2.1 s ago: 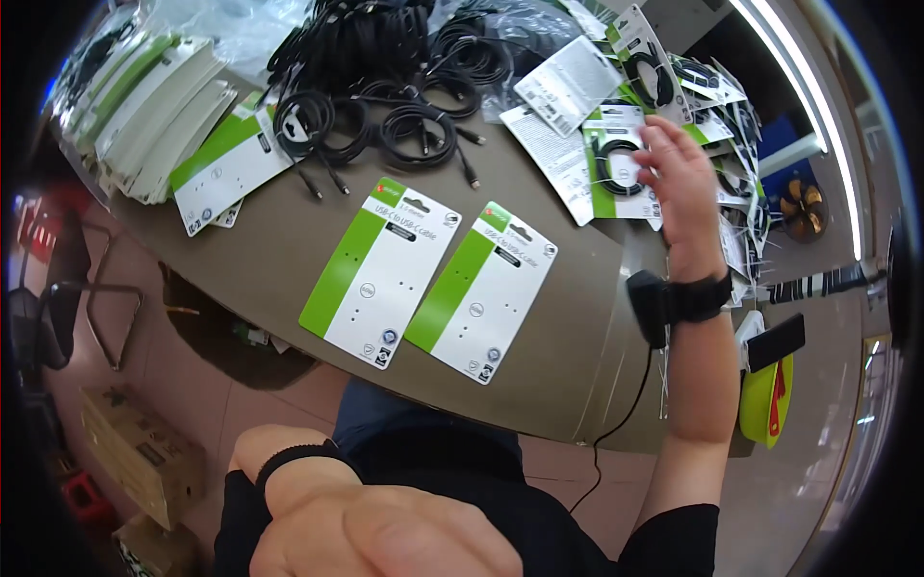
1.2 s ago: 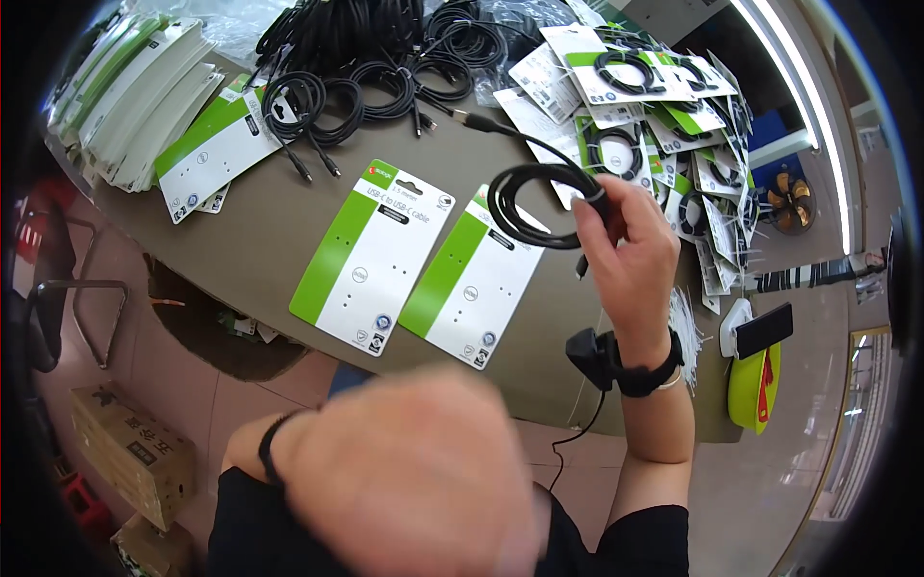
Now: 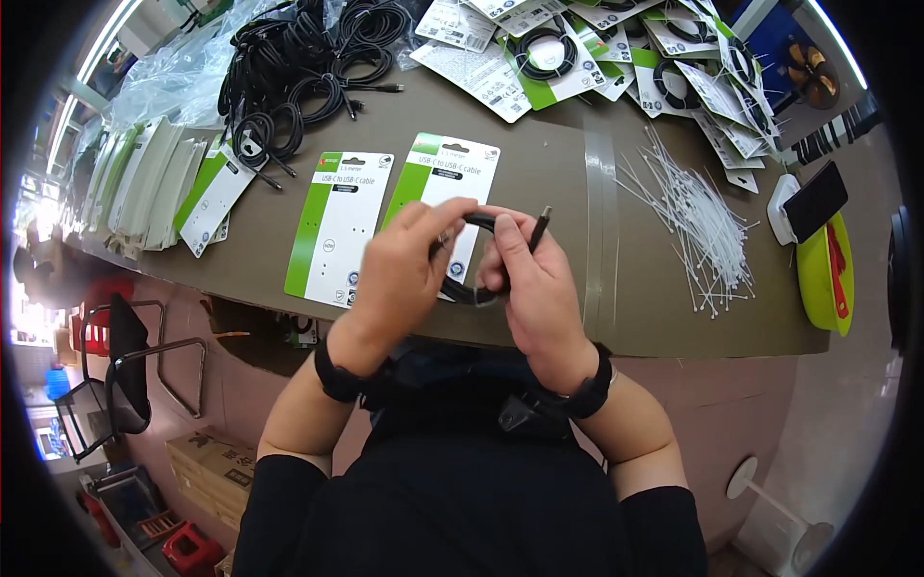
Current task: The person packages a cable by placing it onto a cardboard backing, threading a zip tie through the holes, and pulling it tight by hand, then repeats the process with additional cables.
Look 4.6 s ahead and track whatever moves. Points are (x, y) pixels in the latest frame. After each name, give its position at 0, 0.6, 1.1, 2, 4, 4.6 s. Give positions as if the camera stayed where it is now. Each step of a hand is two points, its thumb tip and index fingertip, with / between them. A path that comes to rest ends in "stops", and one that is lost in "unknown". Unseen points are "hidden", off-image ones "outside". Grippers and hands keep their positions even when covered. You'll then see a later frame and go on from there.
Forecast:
coiled black USB cable: (474, 257) (423, 204) (456, 196) (376, 172) (487, 281) (477, 279)
green and white backing card: (440, 195) (440, 195) (481, 184) (443, 174) (507, 291) (508, 298)
white zip tie: hidden hidden hidden (637, 178) (564, 251) (504, 271)
left hand: (457, 222)/(464, 200) (421, 186)/(421, 177) (450, 223)/(436, 162) (388, 228)/(401, 182) (467, 319)/(499, 303) (463, 327)/(494, 308)
right hand: (500, 226)/(480, 212) (479, 194)/(465, 193) (468, 191)/(482, 187) (658, 214)/(653, 206) (570, 237)/(550, 261) (521, 280)/(518, 258)

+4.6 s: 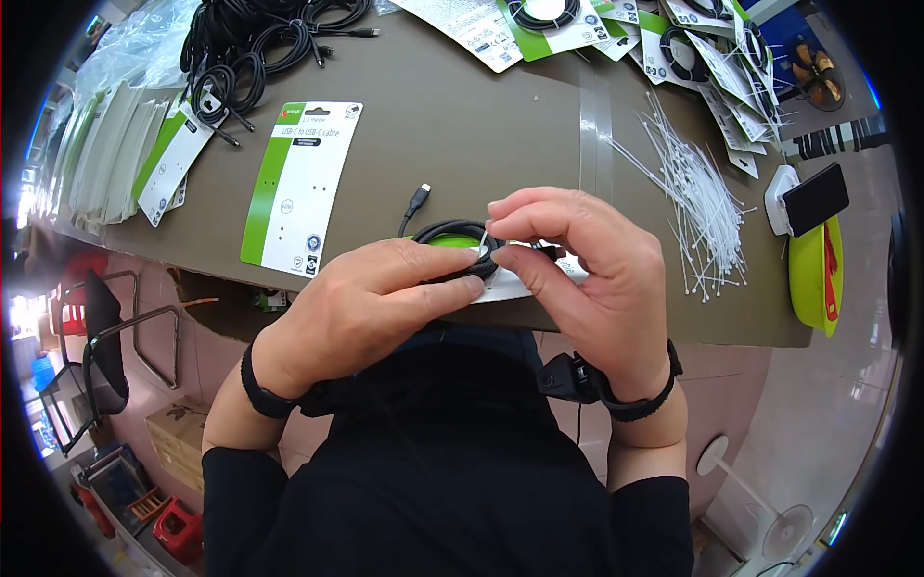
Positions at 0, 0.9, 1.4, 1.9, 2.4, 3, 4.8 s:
coiled black USB cable: (453, 251) (452, 244) (464, 248) (459, 251) (456, 257) hidden (369, 227)
green and white backing card: (488, 271) (475, 257) (482, 260) (482, 266) (492, 269) (461, 288) (452, 270)
white zip tie: (487, 242) (480, 231) (482, 280) (485, 280) (490, 310) (520, 253) (498, 263)
left hand: (436, 303)/(472, 283) (439, 287)/(460, 248) (424, 286)/(459, 262) (440, 298)/(451, 268) (435, 298)/(441, 283) (491, 198)/(517, 157) (467, 267)/(474, 254)
right hand: (506, 253)/(504, 228) (509, 303)/(496, 298) (501, 322)/(497, 320) (492, 328)/(491, 321) (507, 365)/(506, 363) (520, 261)/(522, 247) (512, 279)/(513, 256)

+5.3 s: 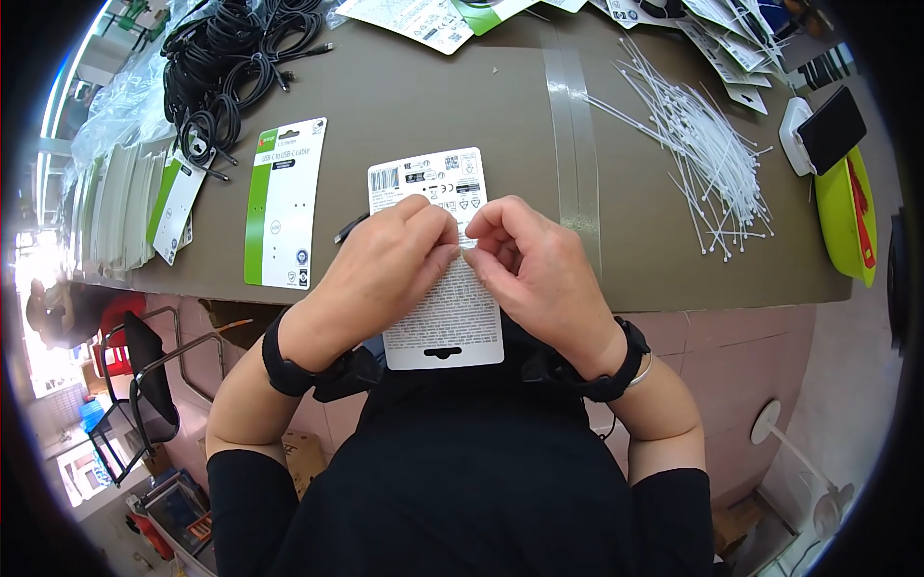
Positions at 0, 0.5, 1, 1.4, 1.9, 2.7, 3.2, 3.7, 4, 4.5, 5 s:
coiled black USB cable: (351, 228) (351, 229) (352, 226) (396, 240) (436, 262) (433, 269) (438, 274) (428, 284) (417, 281) (367, 274) (317, 271)
green and white backing card: (435, 260) (437, 254) (439, 255) (399, 257) (439, 272) (439, 271) (438, 271) (441, 277) (430, 276) (405, 242) (342, 236)
white zip tie: (466, 245) (476, 231) (487, 235) (416, 300) (443, 304) (437, 313) (436, 313) (440, 313) (430, 317) (353, 315) (410, 283)
left hand: (448, 254)/(443, 239) (443, 259)/(454, 233) (430, 256)/(451, 208) (258, 204)/(263, 178) (408, 253)/(407, 213) (400, 275)/(410, 220) (403, 273)/(418, 225) (409, 263)/(404, 223) (414, 273)/(396, 250) (332, 258)/(349, 242) (279, 257)/(307, 221)
right hand: (477, 254)/(480, 232) (492, 228)/(497, 221) (522, 244)/(517, 212) (467, 309)/(429, 296) (462, 259)/(463, 221) (471, 207)/(455, 191) (460, 266)/(458, 224) (475, 268)/(455, 231) (454, 266)/(451, 226) (648, 131)/(652, 113) (677, 71)/(668, 49)

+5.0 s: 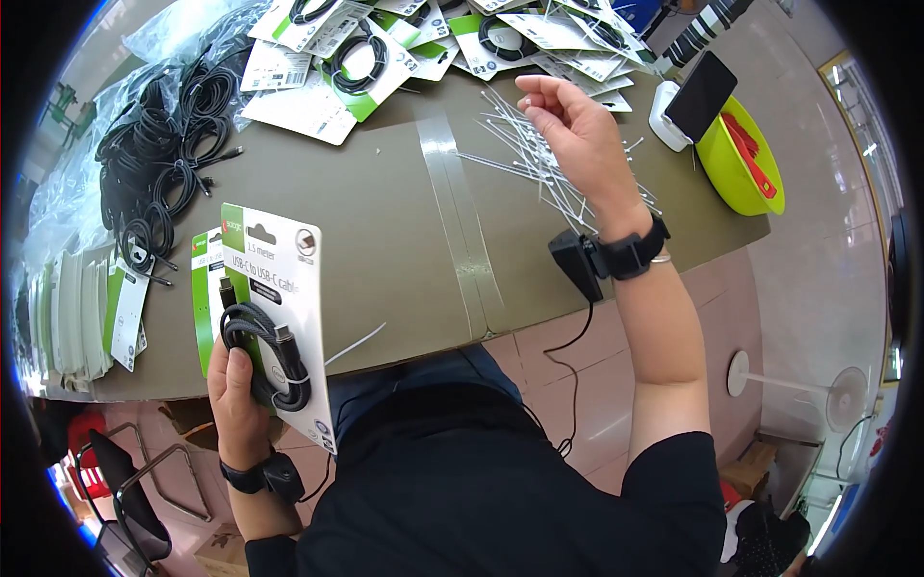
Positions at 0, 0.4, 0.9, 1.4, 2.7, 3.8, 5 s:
coiled black USB cable: (264, 355) hidden hidden hidden (354, 287) (389, 295) (404, 287)
green and white backing card: (279, 320) (221, 332) (215, 349) (218, 357) (358, 258) (387, 270) (397, 264)
white zip tie: (344, 351) (293, 375) (269, 403) (282, 420) (320, 252) (332, 254) (342, 266)
white zip tie: (517, 115) (374, 270) (314, 303) hidden (393, 272) (379, 300) (379, 315)
left hand: (230, 346)/(247, 312) (219, 354)/(265, 315) (204, 351)/(269, 296) (205, 352)/(272, 296) (349, 315)/(330, 259) (364, 315)/(352, 259) (381, 339)/(382, 295)
right hand: (528, 109)/(518, 92) (410, 213)/(402, 191) (391, 255)/(388, 246) unknown

